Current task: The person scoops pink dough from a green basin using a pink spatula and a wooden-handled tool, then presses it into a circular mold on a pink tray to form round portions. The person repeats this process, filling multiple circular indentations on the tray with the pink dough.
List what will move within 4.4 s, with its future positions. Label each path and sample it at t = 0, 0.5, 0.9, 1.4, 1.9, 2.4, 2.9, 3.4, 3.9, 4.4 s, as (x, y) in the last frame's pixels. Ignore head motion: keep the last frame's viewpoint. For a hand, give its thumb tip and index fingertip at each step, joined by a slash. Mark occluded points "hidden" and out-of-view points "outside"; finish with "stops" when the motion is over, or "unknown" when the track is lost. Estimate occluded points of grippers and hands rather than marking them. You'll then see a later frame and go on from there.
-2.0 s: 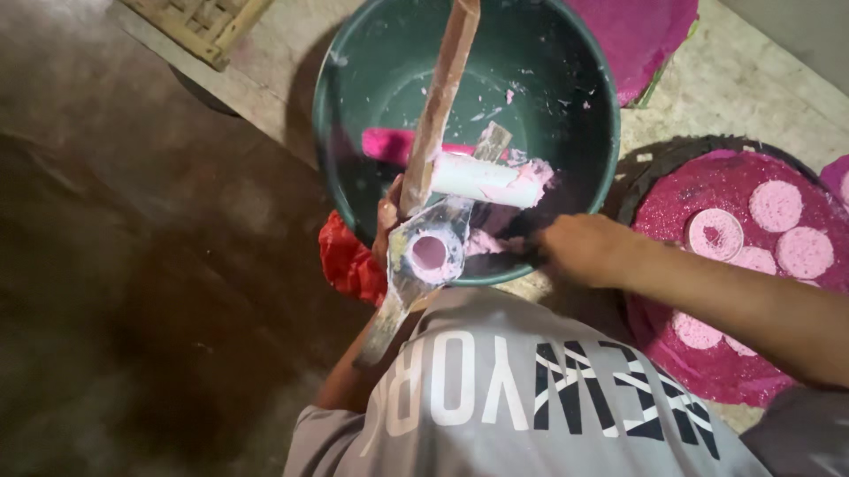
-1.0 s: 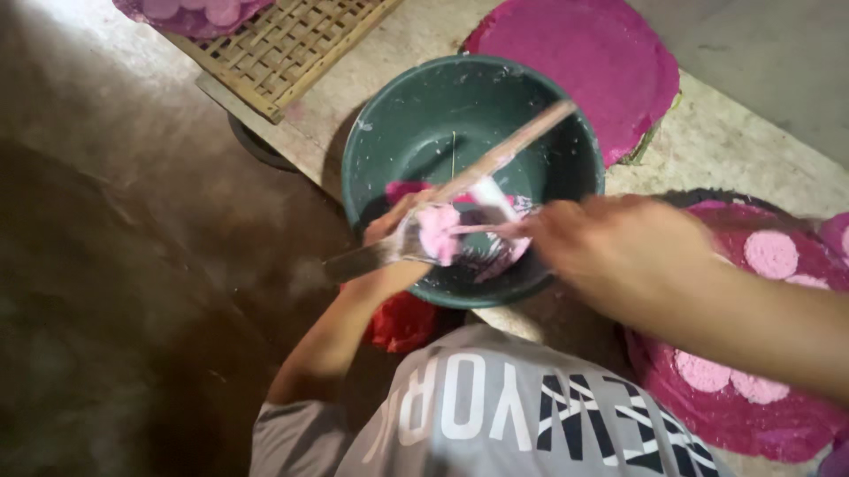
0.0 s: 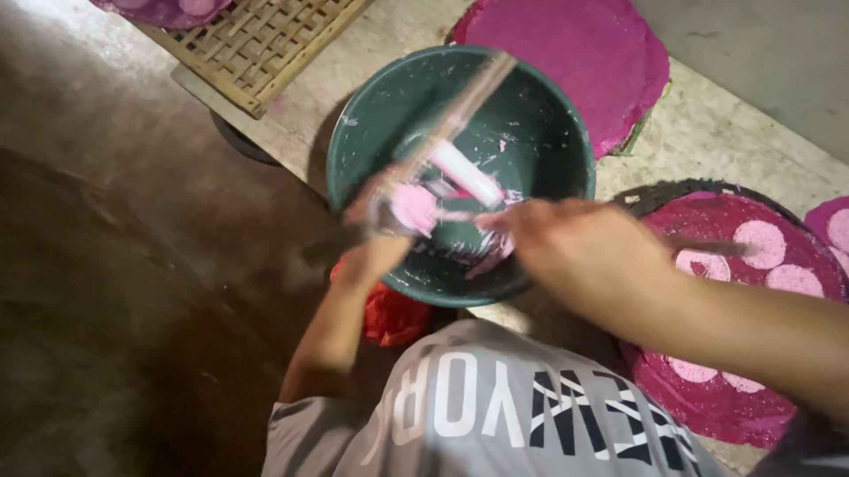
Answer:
wooden dough press with brass nozzle: (414, 188) (387, 134) (378, 130) (583, 239) (650, 394) (819, 310) (789, 250) (771, 240) (782, 260) outside
wooden dough scraper stick: (511, 221) (481, 238) (476, 226) (525, 205) (581, 182) stops
left hand: (407, 193)/(411, 175) (403, 152)/(368, 113) (393, 148)/(339, 111) (515, 288)/(530, 275) (640, 396)/(641, 366) (785, 323)/(832, 273) (729, 143)/(751, 148) (724, 134)/(750, 142) (664, 260)/(692, 228) (686, 304)/(709, 231)
right hand: (528, 245)/(502, 214) (509, 250)/(488, 219) (503, 242)/(485, 210) (629, 221)/(623, 158) (728, 465)/(747, 462) outside/(771, 357) (835, 290)/(789, 339) (815, 280)/(775, 320) (827, 310)/(760, 321) outside/(830, 391)

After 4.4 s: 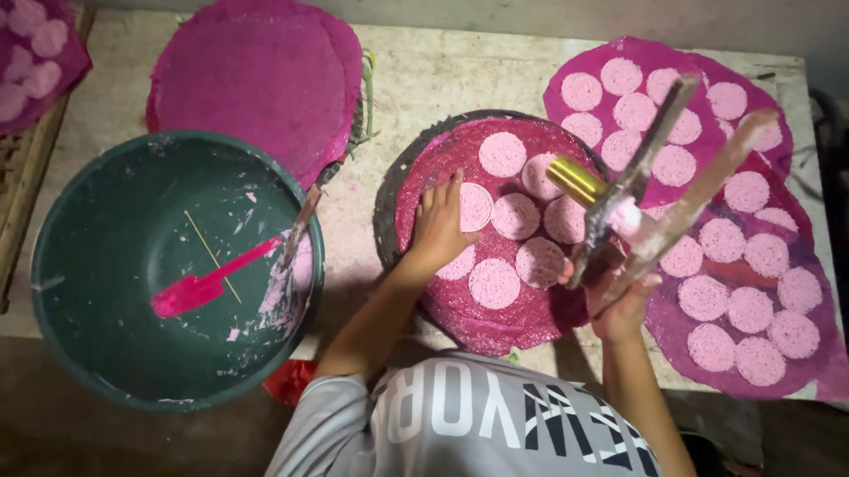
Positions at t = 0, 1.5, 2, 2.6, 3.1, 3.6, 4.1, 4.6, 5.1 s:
wooden dough press with brass nozzle: (637, 215) (524, 240) (484, 247) (497, 241) (459, 237) (456, 225) (468, 231) (456, 224) (581, 215)
white ring mold: (468, 208) (436, 267) (436, 267) (436, 267) (436, 267) (436, 267) (436, 267) (436, 267) (457, 264)
left hand: (480, 237)/(454, 170) (409, 282)/(368, 246) (363, 220)/(396, 191) (353, 211)/(402, 175) (351, 210)/(366, 210) (356, 188)/(370, 193) (372, 196)/(387, 199) (356, 185)/(375, 192) (461, 293)/(437, 236)
right hand: (660, 284)/(591, 248) (572, 279)/(534, 300) (540, 240)/(536, 287) (544, 227)/(546, 274) (500, 237)/(539, 273) (495, 234)/(508, 245) (510, 232)/(537, 255) (493, 229)/(511, 250) (620, 274)/(568, 272)

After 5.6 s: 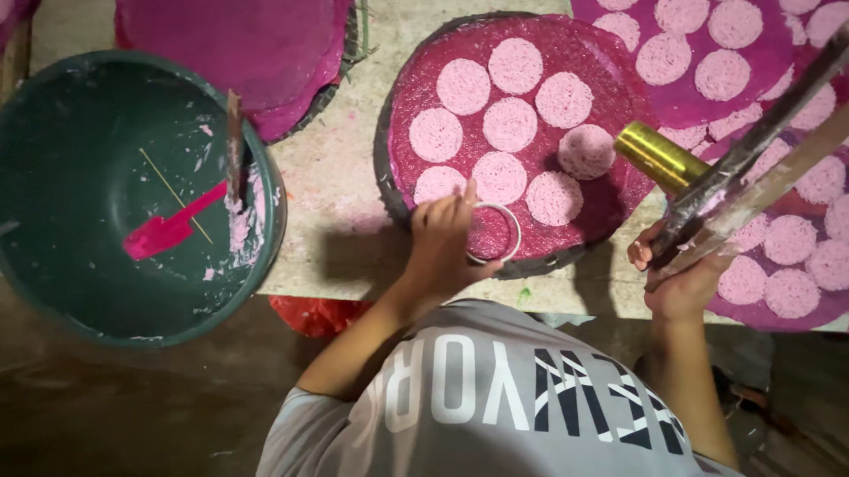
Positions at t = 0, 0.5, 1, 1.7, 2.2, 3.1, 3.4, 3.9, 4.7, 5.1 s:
wooden dough press with brass nozzle: (723, 192) (642, 170) (326, 457) outside (84, 325) outside (70, 287) (78, 272) (63, 290) outside
wooden dough scraper stick: (235, 148) (235, 148) (235, 148) (232, 153) (230, 155) (243, 206) (224, 170) (255, 185) (273, 203) (178, 215)
left hand: (495, 266)/(462, 182) (482, 236)/(452, 142) (315, 443)/(350, 391) (20, 409)/(62, 351) (122, 326)/(76, 310) (17, 313)/outside (100, 296)/(19, 255) (114, 282)/(73, 258) (89, 300)/(11, 265) (1, 272)/outside
right hand: (743, 250)/(660, 233) (631, 262)/(619, 240) (432, 411)/(422, 346) outside (229, 184)/(234, 179) (202, 235)/(206, 235) (145, 216)/(148, 210) (124, 292)/(72, 282) (112, 316)/(98, 304) (81, 301)/(9, 279)

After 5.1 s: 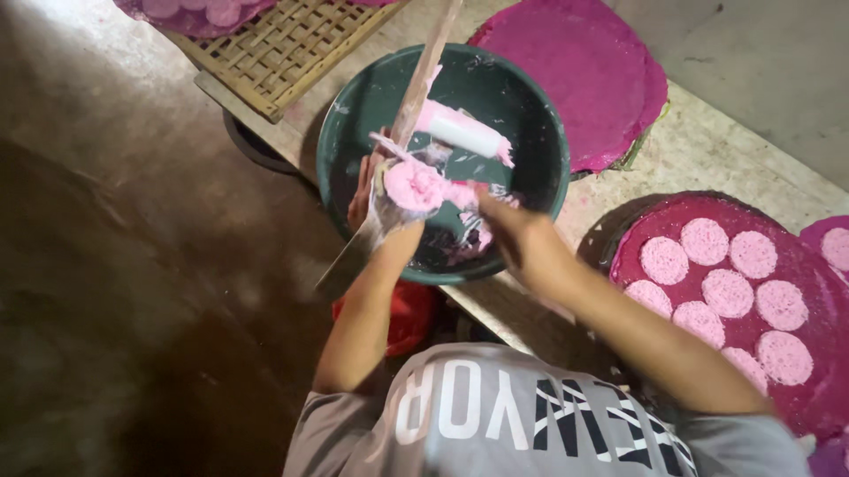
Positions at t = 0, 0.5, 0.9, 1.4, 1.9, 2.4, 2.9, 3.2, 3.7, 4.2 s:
wooden dough press with brass nozzle: (405, 159) (405, 146) (381, 112) (727, 336) (779, 443) (847, 401) outside outside outside (815, 387)
wooden dough scraper stick: (475, 199) (487, 210) (515, 202) (524, 197) stops
white ring mold: (676, 366) (676, 366) (676, 366) (676, 366) (676, 366) (691, 372) (707, 379) (691, 381) (699, 379) (699, 379)
left hand: (411, 167)/(391, 142) (423, 175)/(385, 123) (399, 162)/(392, 141) (605, 355)/(632, 323) (701, 443)/(713, 421) (782, 396)/(827, 350) (698, 357)/(699, 342) (680, 353)/(677, 346) (747, 346)/(754, 321) (688, 287)/(707, 281)
right hand: (495, 228)/(476, 186) (502, 224)/(490, 193) (538, 224)/(530, 201) outside/(808, 236) outside outside/(806, 469) outside outside outside/(816, 476) outside/(818, 466)

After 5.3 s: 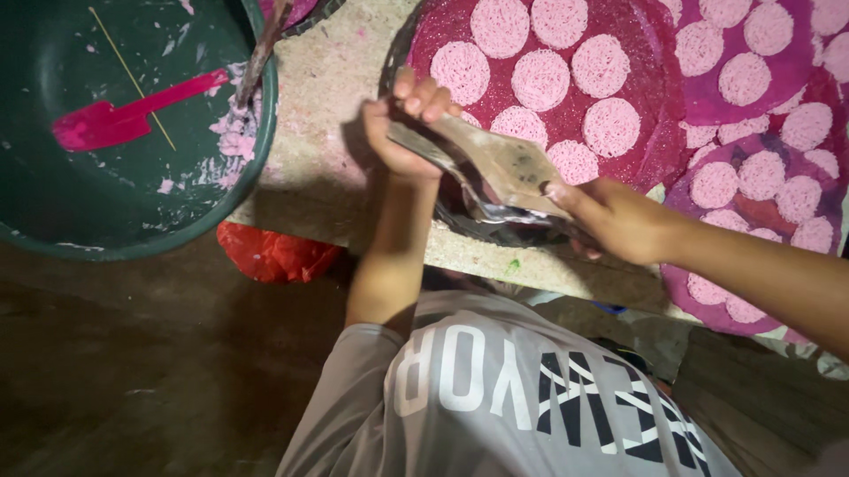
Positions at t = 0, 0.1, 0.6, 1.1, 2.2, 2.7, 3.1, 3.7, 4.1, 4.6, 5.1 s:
wooden dough press with brass nozzle: (501, 172) (514, 172) (508, 144) (635, 163) outside outside stops
white ring mold: (487, 195) (487, 195) (487, 195) (484, 188) (356, 199) (362, 203) stops
dark red mesh sheet with dough rounds: (541, 93) (541, 93) (541, 93) (541, 93) (541, 93) (541, 93) (541, 93) (541, 93) (541, 93) (542, 107) (535, 112)
small pink dough portion: hidden hidden (491, 204) (491, 204) (491, 204) (509, 201) (534, 200) hidden hidden hidden hidden
left hand: (387, 100)/(402, 100) (403, 101)/(417, 98) (401, 63)/(425, 66) (483, 212)/(476, 128) (368, 230)/(336, 174) (417, 217)/(420, 183) (429, 208)/(434, 180) (159, 154)/(206, 126) (313, 149)/(327, 121) (425, 111)/(409, 87) (428, 104)/(417, 78)
right hand: (556, 188)/(579, 240) (567, 182)/(596, 239) (562, 170)/(574, 213) (693, 251)/(615, 207) (333, 6)/outside (487, 216)/(497, 177) (519, 209)/(528, 187) (506, 191)/(502, 168) (683, 140)/(684, 129) (647, 104)/(664, 89) (633, 97)/(641, 92)

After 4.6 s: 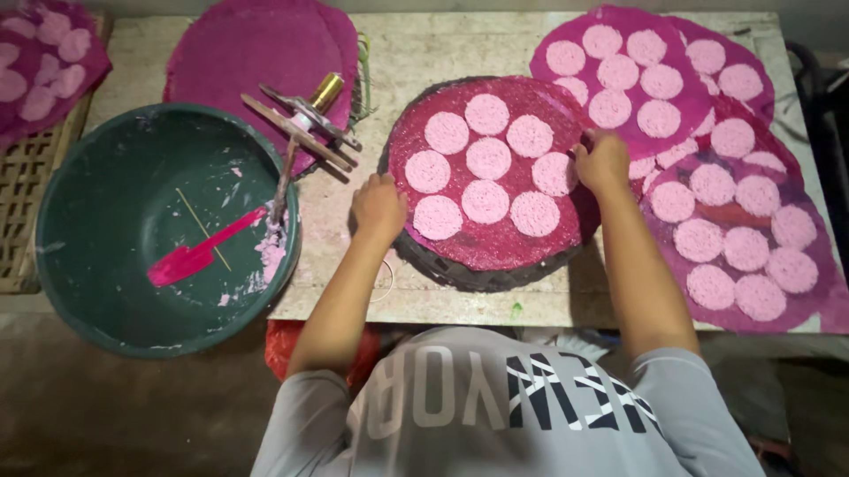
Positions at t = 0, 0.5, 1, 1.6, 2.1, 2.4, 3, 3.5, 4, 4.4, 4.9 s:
wooden dough press with brass nozzle: (305, 122) (305, 122) (305, 122) (305, 122) (305, 122) (305, 122) (305, 122) (305, 122) (311, 115) (377, 44) (457, 173)
white ring mold: (381, 276) (381, 276) (381, 276) (381, 276) (381, 276) (381, 276) (381, 276) (373, 269) (365, 262) (404, 197) (415, 188)
dark red mesh sheet with dough rounds: (494, 170) (490, 175) (490, 181) (500, 194) (520, 196) (632, 195) (723, 206) (684, 198) stops
left hand: (405, 195)/(389, 182) (406, 190)/(393, 174) (406, 191)/(389, 166) (410, 174)/(415, 154) (433, 168)/(443, 151) (541, 161)/(552, 138) (648, 150)/(663, 132) (400, 242)/(390, 223) (364, 284)/(360, 279) (395, 227)/(395, 221) (345, 134)/(383, 108)
right hand: (576, 146)/(586, 133) (561, 144)/(568, 139) (558, 145)/(567, 123) (596, 176)/(597, 153) (616, 205)/(624, 173) (743, 228)/(766, 195) (827, 231)/(848, 209) (596, 195)/(594, 173) (339, 152)/(339, 113) (402, 97)/(398, 71) (511, 160)/(515, 202)

